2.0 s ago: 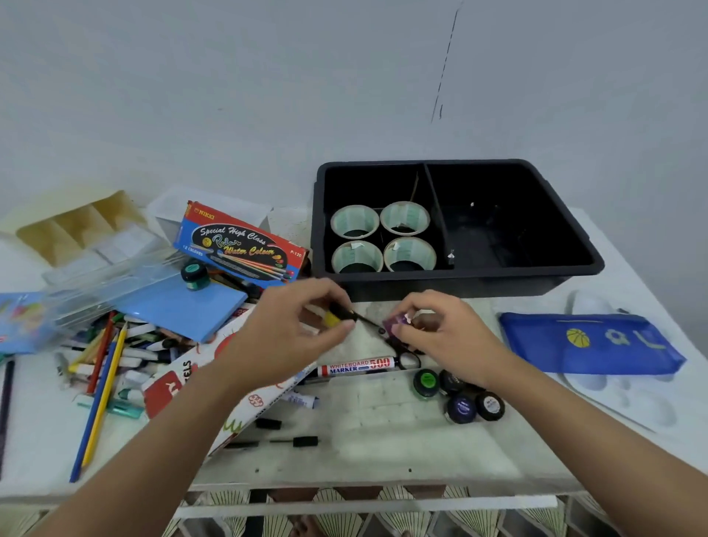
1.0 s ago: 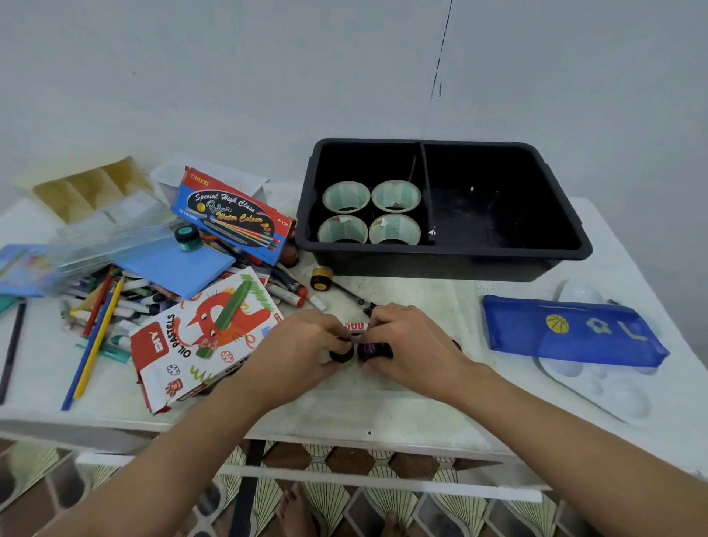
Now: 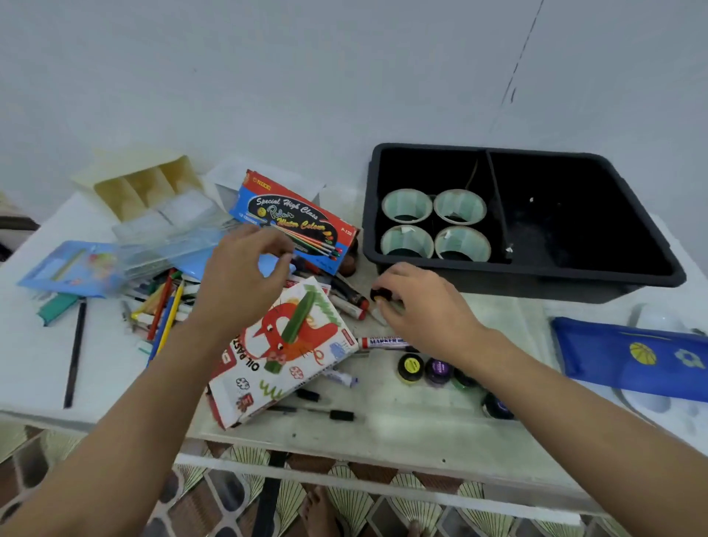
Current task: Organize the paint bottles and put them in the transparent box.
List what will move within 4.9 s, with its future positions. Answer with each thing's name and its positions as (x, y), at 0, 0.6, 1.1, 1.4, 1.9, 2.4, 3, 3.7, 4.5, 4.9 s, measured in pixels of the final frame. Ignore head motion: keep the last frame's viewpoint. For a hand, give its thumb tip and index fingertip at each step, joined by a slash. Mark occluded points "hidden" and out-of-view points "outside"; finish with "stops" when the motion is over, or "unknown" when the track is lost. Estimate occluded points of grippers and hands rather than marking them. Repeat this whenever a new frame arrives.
teal paint bottle: (250, 244) (249, 245) (249, 242) (294, 243) (396, 349) (381, 359) stops
ochre paint bottle: (381, 295) (385, 299) (387, 303) (400, 299) (466, 335) (471, 382) (470, 395) stops
red and blue watercolour box: (294, 223) (294, 223) (294, 223) (294, 223) (294, 223) (294, 223) (294, 223) (294, 223) (288, 184) (205, 232)
left hand: (286, 255)/(291, 249) (242, 253)/(257, 230) (244, 252)/(254, 227) (307, 255)/(309, 229) (410, 362)/(414, 335) (393, 367)/(401, 335) (375, 394)/(391, 359) (376, 316)/(385, 302) (277, 179)/(289, 166) (226, 246)/(256, 232)
right hand: (380, 296)/(377, 291) (371, 303)/(354, 274) (418, 324)/(389, 298) (392, 308)/(402, 289) (471, 328)/(461, 314) (467, 387)/(461, 368) (470, 408)/(458, 393) (436, 373)/(436, 372) (355, 213)/(345, 203) (332, 230)/(334, 232)

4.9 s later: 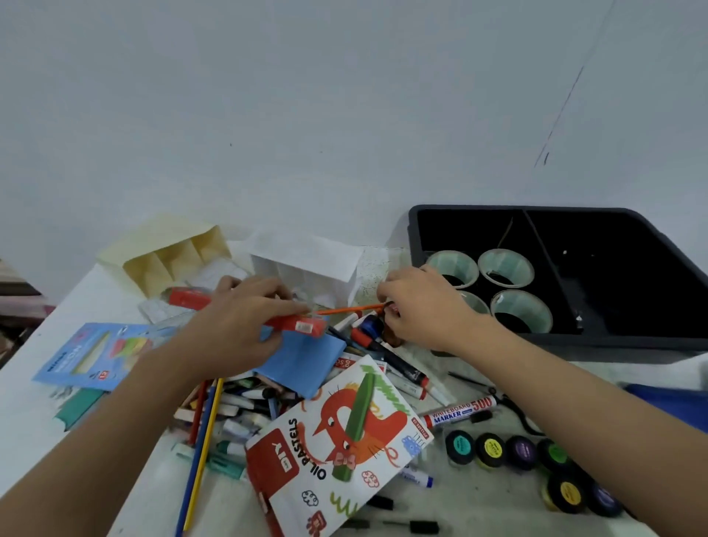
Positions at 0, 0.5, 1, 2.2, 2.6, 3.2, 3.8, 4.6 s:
blue paint bottle: (371, 326) (371, 326) (371, 324) (445, 339) (539, 474) (513, 490) (514, 492) (527, 485)
red paint bottle: hidden hidden hidden (510, 331) (571, 458) (553, 493) (542, 493) (562, 488)
red and blue watercolour box: (249, 311) (246, 328) stops
left hand: (281, 331)/(308, 311) (369, 314)/(358, 308) (379, 326)/(359, 322) (462, 354)/(439, 331) (555, 498)/(542, 459) (521, 513)/(519, 471) (524, 496)/(504, 471) (414, 336)/(391, 330)
right hand: (388, 304)/(387, 304) (387, 318)/(389, 311) (390, 313)/(395, 313) (505, 347)/(497, 320) (569, 478)/(549, 441) (555, 511)/(524, 481) (535, 513)/(526, 484) (534, 514)/(500, 438)

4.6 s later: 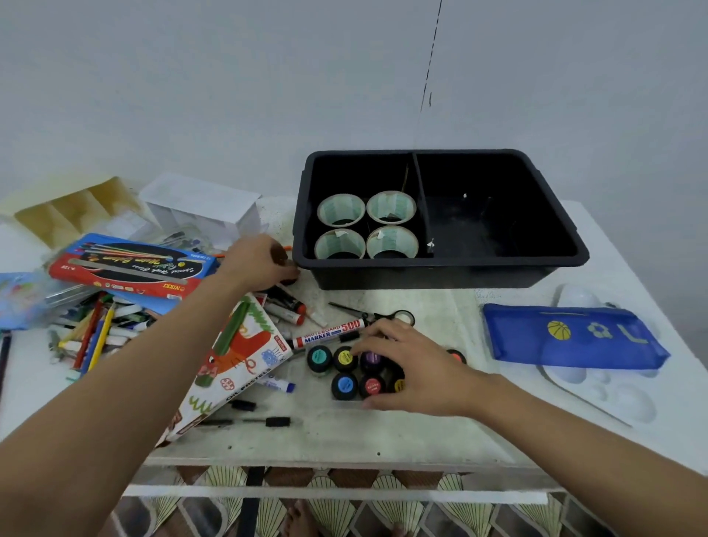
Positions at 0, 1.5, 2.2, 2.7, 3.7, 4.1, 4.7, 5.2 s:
brown paint bottle: (287, 272) (337, 377) stops
red and blue watercolour box: (133, 267) (133, 267) (133, 267) (133, 267) (146, 273) (144, 285) (122, 293) (123, 298)
transparent box lid: (69, 293) (69, 293) (69, 293) (69, 293) (143, 257) (169, 243) (174, 247) (184, 240)
left hand: (300, 271)/(281, 268) (346, 390)/(348, 366) (341, 388)/(345, 389) (339, 388)/(340, 392) (150, 252)/(154, 247) (105, 262)/(136, 248) (81, 275)/(103, 259) (86, 281)/(109, 258)
right hand: (360, 401)/(348, 346) (379, 396)/(363, 338) (380, 396)/(367, 341) (380, 396)/(369, 344) (226, 281)/(239, 283) (182, 237)/(170, 233) (173, 259)/(148, 233) (163, 260)/(160, 223)

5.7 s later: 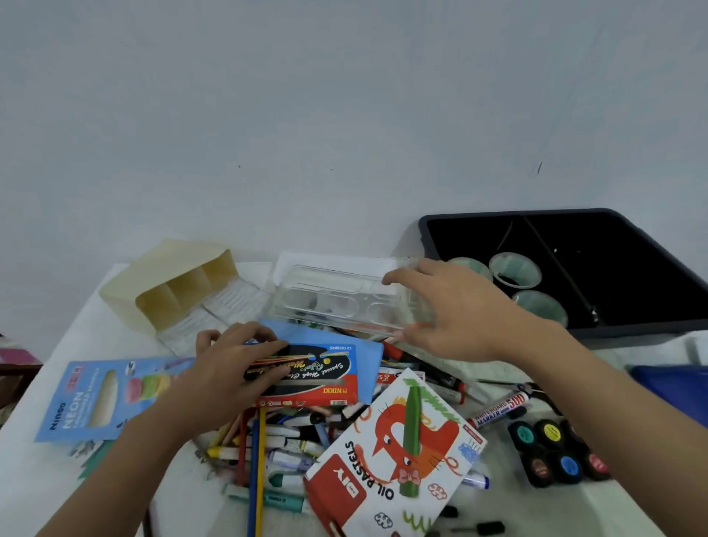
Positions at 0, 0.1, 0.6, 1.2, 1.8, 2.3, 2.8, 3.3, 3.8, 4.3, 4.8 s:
transparent box lid: (345, 299) (369, 306) (511, 368) (600, 449) (580, 445) (576, 443) (570, 441) (559, 438) (558, 435) stops
left hand: (286, 363)/(289, 344) (290, 357)/(291, 341) (392, 339)/(414, 320) (551, 468)/(527, 427) (556, 456)/(530, 416) (606, 471)/(531, 406) (585, 473)/(524, 444) (555, 457)/(521, 480) (551, 456)/(522, 477) (550, 454)/(524, 477) (552, 402)/(536, 431)
right hand: (396, 328)/(381, 276) (412, 342)/(397, 287) (568, 413)/(543, 356) (670, 486)/(620, 420) (632, 441)/(603, 410) (642, 465)/(600, 405) (634, 449)/(597, 401) (639, 458)/(615, 405) (648, 463)/(644, 406) (652, 464)/(657, 417) (639, 405)/(649, 413)

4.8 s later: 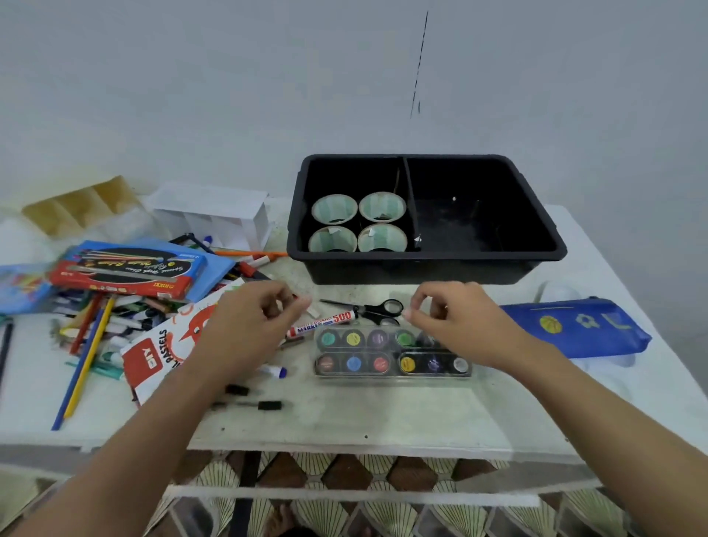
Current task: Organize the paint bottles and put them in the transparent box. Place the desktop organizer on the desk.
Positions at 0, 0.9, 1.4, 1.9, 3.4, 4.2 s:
white desktop organizer: (210, 214) (200, 206) (194, 187) (211, 161) (216, 164) (216, 164)
left hand: (310, 296)/(289, 318) (156, 225)/(161, 230) (135, 217)/(158, 224) (187, 217)/(193, 225) (103, 170)/(112, 169) (68, 201)/(61, 173)
right hand: (403, 309)/(414, 318) (205, 230)/(210, 175) (210, 218)/(213, 157) (217, 198)/(242, 142) (201, 203)/(203, 209) (119, 219)/(126, 222)

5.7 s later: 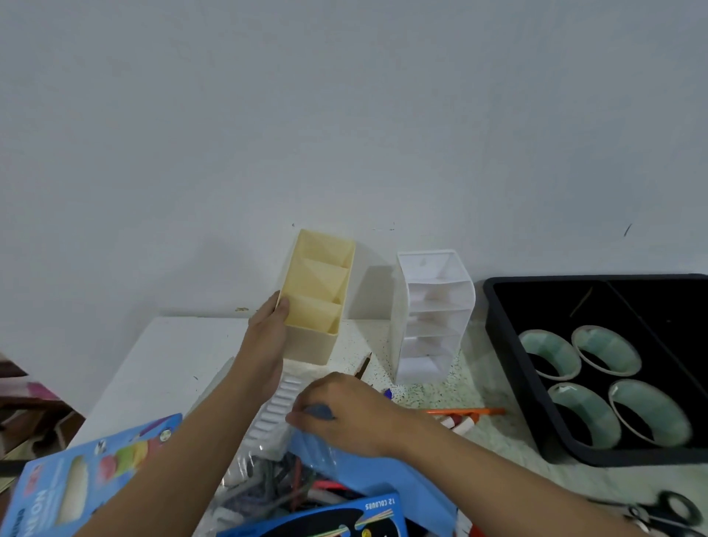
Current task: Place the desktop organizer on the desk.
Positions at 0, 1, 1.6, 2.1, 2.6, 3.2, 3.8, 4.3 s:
red and blue watercolour box: (321, 524) (321, 524) (321, 524) (321, 524) outside outside outside (270, 509)
yellow desktop organizer: (315, 295) (339, 318) (331, 317) stops
clear plastic wrapper: (313, 445) (319, 448) (329, 437) (368, 381) (442, 430) (467, 436) stops
light blue neon pencil pack: (83, 474) (83, 474) (83, 474) (83, 474) (83, 474) (83, 474) (118, 479) (139, 503)
left hand: (287, 301)/(304, 293) (319, 334)/(315, 353) (243, 370)/(246, 360) (274, 451)/(289, 418) outside/(357, 527) outside/(282, 523) (140, 500)/(165, 466) (166, 459)/(189, 458)
right hand: (289, 408)/(299, 419) (296, 417)/(297, 423) (323, 405)/(318, 412) (426, 375)/(408, 370) (505, 492)/(489, 472) outside outside (237, 481)/(249, 412)

